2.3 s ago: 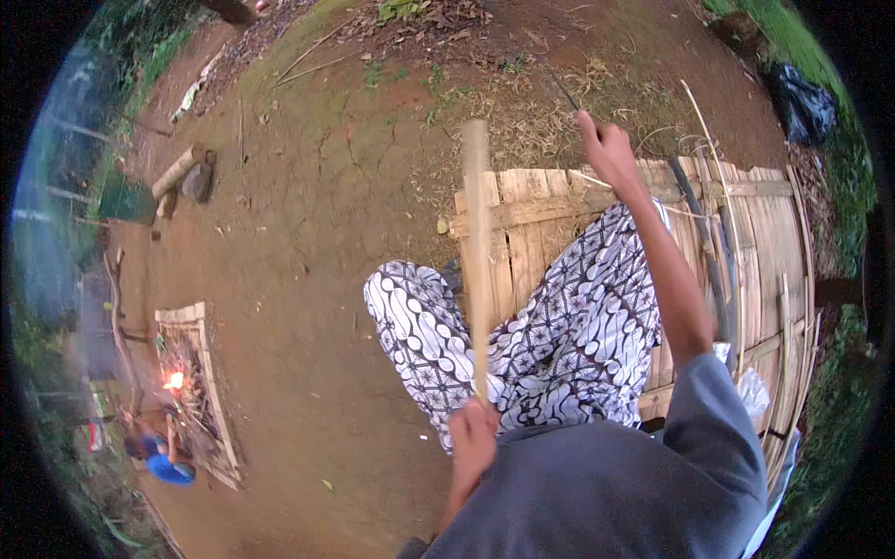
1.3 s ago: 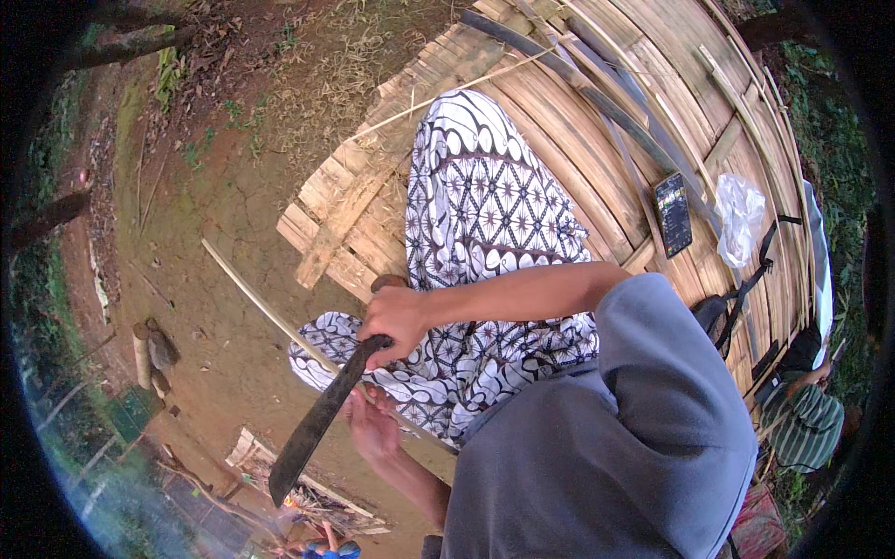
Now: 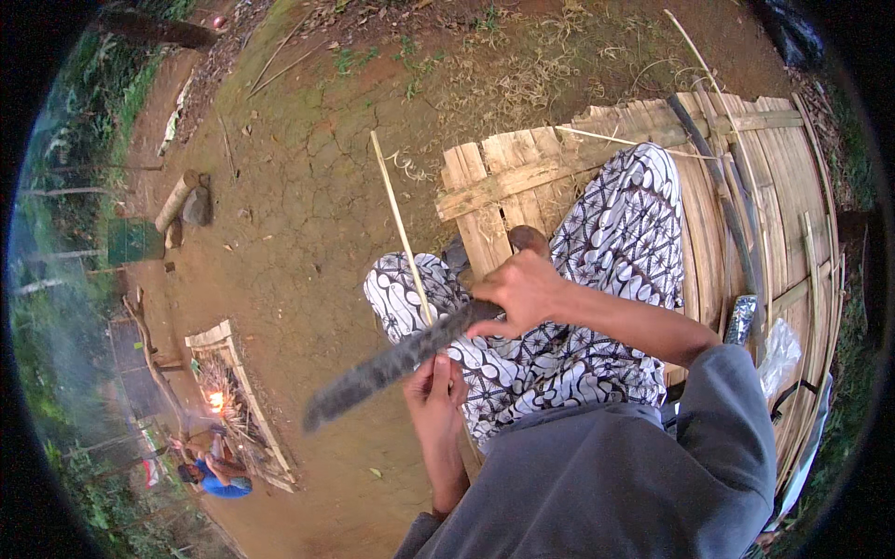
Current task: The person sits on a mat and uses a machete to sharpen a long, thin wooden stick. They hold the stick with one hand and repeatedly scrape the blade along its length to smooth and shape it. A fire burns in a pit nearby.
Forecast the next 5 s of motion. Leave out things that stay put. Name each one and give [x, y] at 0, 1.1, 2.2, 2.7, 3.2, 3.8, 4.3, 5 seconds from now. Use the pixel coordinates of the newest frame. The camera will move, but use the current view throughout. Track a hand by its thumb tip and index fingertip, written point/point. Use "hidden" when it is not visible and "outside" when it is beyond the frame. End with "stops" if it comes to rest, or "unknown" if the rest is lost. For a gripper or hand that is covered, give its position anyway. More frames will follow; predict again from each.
dark machete with wooden handle: [421, 347] [439, 369] [434, 359] [591, 17] [435, 293] [476, 293] [447, 241] [450, 257]
long flat bamboo stick: [424, 305] [458, 295] [476, 288] [463, 316] [472, 292] [437, 286] [425, 283] [481, 261]
left hand: [443, 359]/[452, 345] [469, 347]/[485, 363] [479, 341]/[493, 355] [469, 381]/[491, 392] [461, 323]/[483, 334] [444, 322]/[461, 333] [435, 342]/[463, 362] [492, 343]/[511, 367]
right hand: [475, 331]/[493, 294] [489, 347]/[507, 314] [497, 344]/[514, 312] [611, 48]/[625, 91] [506, 283]/[532, 261] [525, 294]/[551, 260] [504, 255]/[536, 230] [505, 262]/[533, 235]

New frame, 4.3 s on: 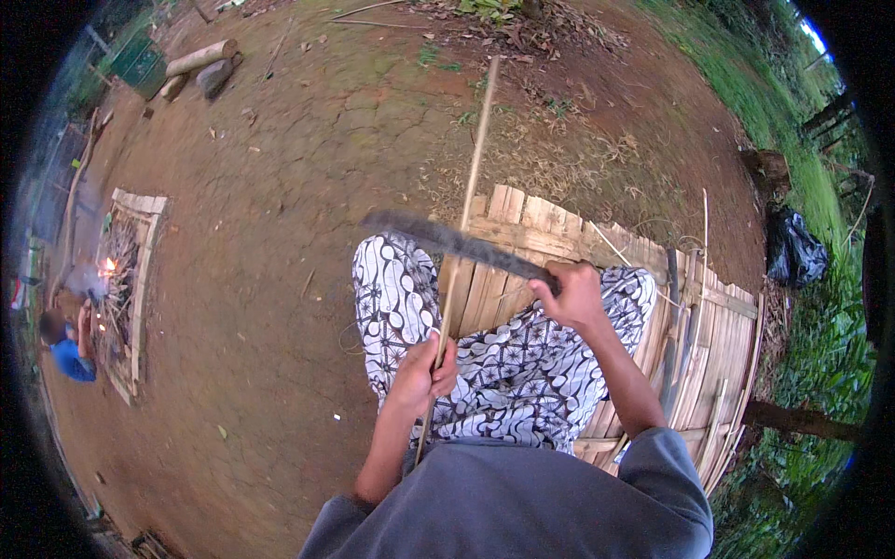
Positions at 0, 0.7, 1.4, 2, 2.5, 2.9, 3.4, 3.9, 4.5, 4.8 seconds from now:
dark machete with wooden handle: [480, 252] [473, 265] [606, 155] [599, 177] [447, 343] [461, 282] [462, 311] [471, 302] [568, 185] [538, 274]
long flat bamboo stick: [454, 273] [501, 283] [493, 287] [479, 235] [516, 285] [481, 300] [493, 304] [492, 313] [489, 314] [484, 318]
left hand: [432, 328]/[448, 358] [473, 355]/[478, 384] [469, 358]/[474, 379] [458, 288]/[473, 298] [495, 309]/[498, 332] [469, 310]/[483, 328] [476, 323]/[488, 340] [478, 334]/[489, 351] [472, 343]/[486, 354] [474, 332]/[480, 351]
right hand: [525, 288]/[551, 284] [522, 293]/[543, 287] [618, 203]/[612, 237] [602, 246]/[584, 280] [512, 347]/[541, 324] [516, 313]/[546, 305] [517, 316]/[542, 306] [533, 301]/[553, 296] [587, 240]/[580, 271] [551, 293]/[557, 306]

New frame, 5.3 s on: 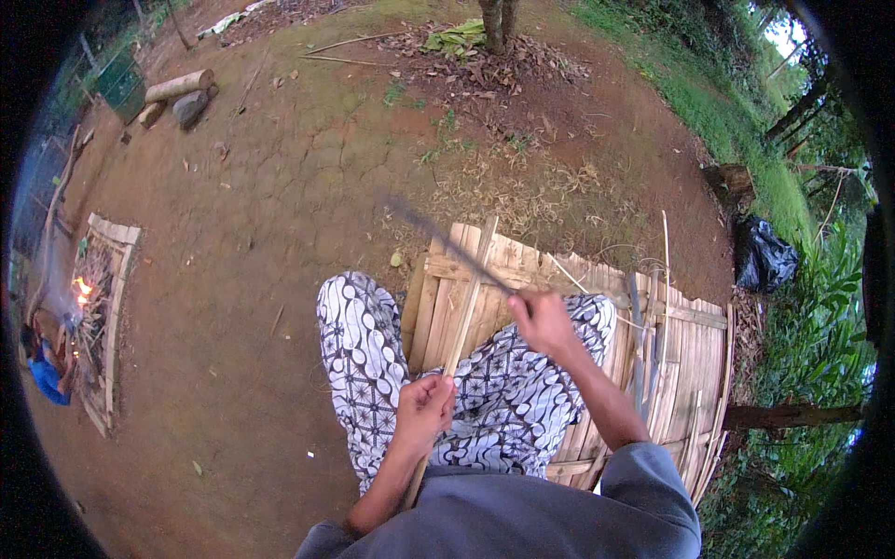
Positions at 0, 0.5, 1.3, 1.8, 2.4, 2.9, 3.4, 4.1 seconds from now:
dark machete with wooden handle: [477, 267] [478, 261] [513, 237] [429, 298] [466, 251] [493, 262] [432, 272] [548, 254]
long flat bamboo stick: [453, 358] [439, 357] [427, 350] [433, 333] [433, 353] [423, 371] [397, 303] [459, 342]
left hand: [450, 379]/[456, 396] [438, 371]/[447, 382] [422, 368]/[430, 377] [418, 356]/[434, 371] [420, 387]/[428, 417] [412, 402]/[418, 433] [391, 328]/[402, 346] [461, 350]/[459, 349]
right hand: [502, 306]/[518, 310] [511, 298]/[524, 302] [531, 289]/[525, 312] [466, 355]/[466, 362] [502, 319]/[506, 326] [487, 286]/[494, 301] [454, 296]/[461, 316] [546, 262]/[519, 278]

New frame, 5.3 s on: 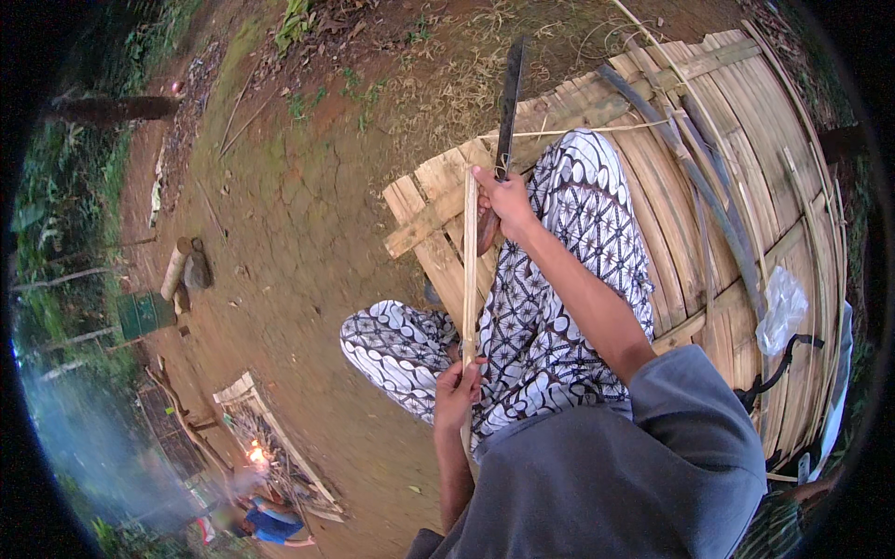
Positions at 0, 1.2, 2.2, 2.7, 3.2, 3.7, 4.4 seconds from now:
dark machete with wooden handle: [505, 147] [496, 147] [477, 157] [462, 166] [491, 161] [538, 141] [468, 178]
long flat bamboo stick: [470, 321] [453, 362] [397, 365] [455, 337] [456, 350] [436, 347] [452, 332]
left hand: [473, 365]/[484, 363] [452, 388]/[463, 390] [420, 382]/[442, 384] [458, 371]/[478, 378] [458, 366]/[472, 370] [444, 364]/[460, 370] [458, 351]/[460, 351]
right hand: [472, 171]/[481, 184] [472, 177]/[484, 189] [460, 197]/[474, 201] [451, 201]/[450, 205] [470, 179]/[478, 186] [516, 141]/[525, 150] [447, 209]/[460, 212]

